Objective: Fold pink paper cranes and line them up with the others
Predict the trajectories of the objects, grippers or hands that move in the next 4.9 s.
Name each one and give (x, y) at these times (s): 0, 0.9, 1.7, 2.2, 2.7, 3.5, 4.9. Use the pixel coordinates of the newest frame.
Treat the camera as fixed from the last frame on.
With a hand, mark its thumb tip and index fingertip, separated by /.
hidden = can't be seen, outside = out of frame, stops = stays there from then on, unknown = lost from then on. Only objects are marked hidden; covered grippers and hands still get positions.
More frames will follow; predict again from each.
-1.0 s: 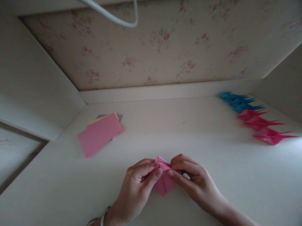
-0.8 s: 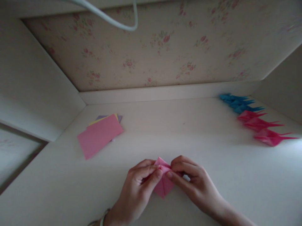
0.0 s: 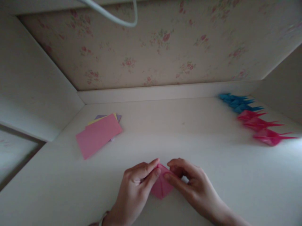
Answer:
folded pink origami paper: (161, 181) (162, 190) (163, 196) (164, 195) (161, 197) (161, 194) (163, 170)
left hand: (159, 170)/(163, 162) (157, 171)/(159, 167) (159, 174)/(160, 175) (160, 175)/(160, 175) (158, 171)/(158, 172) (156, 169)/(157, 169) (155, 167)/(159, 164)
right hand: (165, 174)/(165, 173) (163, 176)/(165, 178) (162, 196)/(160, 189) (162, 192)/(176, 200) (166, 180)/(169, 199) (170, 170)/(158, 162) (169, 170)/(168, 182)

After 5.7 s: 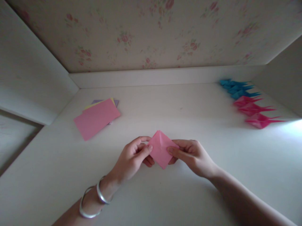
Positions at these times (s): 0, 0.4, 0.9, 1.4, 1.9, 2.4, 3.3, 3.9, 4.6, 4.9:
folded pink origami paper: (162, 149) (160, 158) (161, 155) (163, 158) (164, 158) (162, 158) (161, 156) (162, 155) (161, 159) (161, 158)
left hand: (154, 146)/(154, 142) (161, 153)/(160, 159) (158, 152)/(162, 149) (153, 156)/(164, 150) (157, 162)/(164, 152) (158, 154)/(163, 149) (157, 153)/(161, 148) (159, 154)/(163, 150) (160, 155)/(162, 153) (160, 154)/(164, 153)
right hand: (168, 148)/(164, 156) (165, 154)/(162, 164) (168, 150)/(160, 149) (169, 156)/(163, 153) (170, 155)/(165, 153) (170, 155)/(161, 152) (165, 150)/(160, 150) (164, 150)/(160, 151) (163, 148)/(160, 154) (164, 149)/(158, 149)

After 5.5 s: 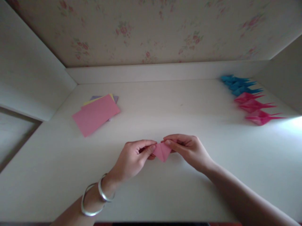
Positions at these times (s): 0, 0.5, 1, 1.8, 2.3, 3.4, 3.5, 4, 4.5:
folded pink origami paper: (162, 151) (162, 149) (162, 149) (166, 149) (164, 147) (164, 151) (164, 151) (163, 151) (152, 130)
left hand: (156, 147)/(160, 146) (156, 151)/(161, 144) (157, 153)/(161, 145) (155, 150)/(160, 150) (149, 139)/(157, 145) (155, 152)/(160, 153) (155, 153)/(160, 154) (154, 150)/(158, 152) (144, 135)/(145, 134)
right hand: (165, 142)/(161, 142) (164, 147)/(162, 147) (163, 150)/(161, 151) (163, 150)/(162, 147) (166, 147)/(163, 146) (161, 154)/(160, 154) (161, 154)/(159, 156) (168, 145)/(165, 151) (173, 138)/(176, 127)

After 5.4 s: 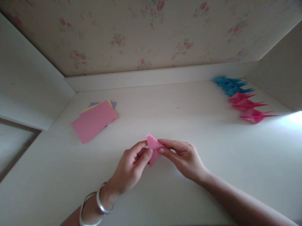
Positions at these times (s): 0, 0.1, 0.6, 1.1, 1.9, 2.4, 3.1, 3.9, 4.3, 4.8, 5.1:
folded pink origami paper: (154, 149) (154, 150) (165, 155) (162, 154) (160, 154) (160, 153) (161, 153) stops
left hand: (152, 152)/(155, 147) (153, 153)/(157, 151) (151, 154)/(154, 152) (155, 156)/(158, 149) (151, 152)/(157, 148) (151, 155)/(159, 149) (154, 155)/(159, 153) (156, 155)/(157, 145) (157, 156)/(162, 150) (156, 157)/(160, 146) (156, 155)/(161, 147)
right hand: (159, 151)/(155, 143) (160, 150)/(154, 145) (166, 146)/(160, 145) (162, 146)/(160, 144) (161, 149)/(156, 147) (162, 151)/(157, 153) (163, 148)/(159, 149) (162, 148)/(162, 134) (161, 147)/(160, 140) (164, 142)/(159, 141) (163, 142)/(159, 143)

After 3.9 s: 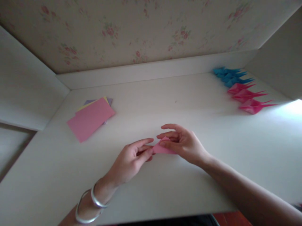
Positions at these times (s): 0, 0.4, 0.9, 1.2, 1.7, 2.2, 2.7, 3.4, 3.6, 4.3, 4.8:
folded pink origami paper: (163, 147) (162, 147) (162, 146) (161, 146) (158, 147) (155, 149) (148, 142) (149, 142) (150, 144) (149, 144) (154, 144)
left hand: (155, 150)/(156, 140) (156, 151)/(161, 145) (155, 152)/(159, 140) (155, 150)/(160, 142) (160, 151)/(159, 141) (164, 155)/(163, 149) (154, 147)/(155, 149) (153, 143)/(153, 149) (153, 144)/(156, 151) (152, 143)/(156, 152) (155, 151)/(160, 142)
right hand: (161, 142)/(161, 129) (160, 142)/(159, 134) (163, 137)/(158, 136) (162, 136)/(158, 137) (160, 138)/(156, 139) (157, 143)/(154, 140) (154, 148)/(158, 158) (157, 144)/(162, 158) (157, 147)/(162, 159) (156, 145)/(161, 160) (158, 142)/(161, 153)

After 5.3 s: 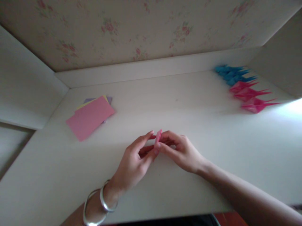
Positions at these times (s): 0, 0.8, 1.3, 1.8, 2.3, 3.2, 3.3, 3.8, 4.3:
folded pink origami paper: (158, 141) (156, 145) (156, 145) (156, 145) (156, 144) (161, 154) (161, 155) (157, 151) (156, 150)
left hand: (159, 149)/(156, 132) (160, 151)/(160, 135) (159, 150)/(158, 136) (158, 151)/(158, 136) (156, 149)/(156, 134) (157, 147)/(159, 143) (156, 146)/(159, 143) (153, 142)/(152, 139) (152, 143)/(152, 141)
right hand: (157, 144)/(156, 145) (157, 148)/(156, 145) (156, 147)/(156, 143) (157, 147)/(156, 144) (165, 144)/(159, 136) (163, 147)/(159, 151) (163, 147)/(159, 149) (164, 145)/(158, 143) (158, 141)/(159, 150)

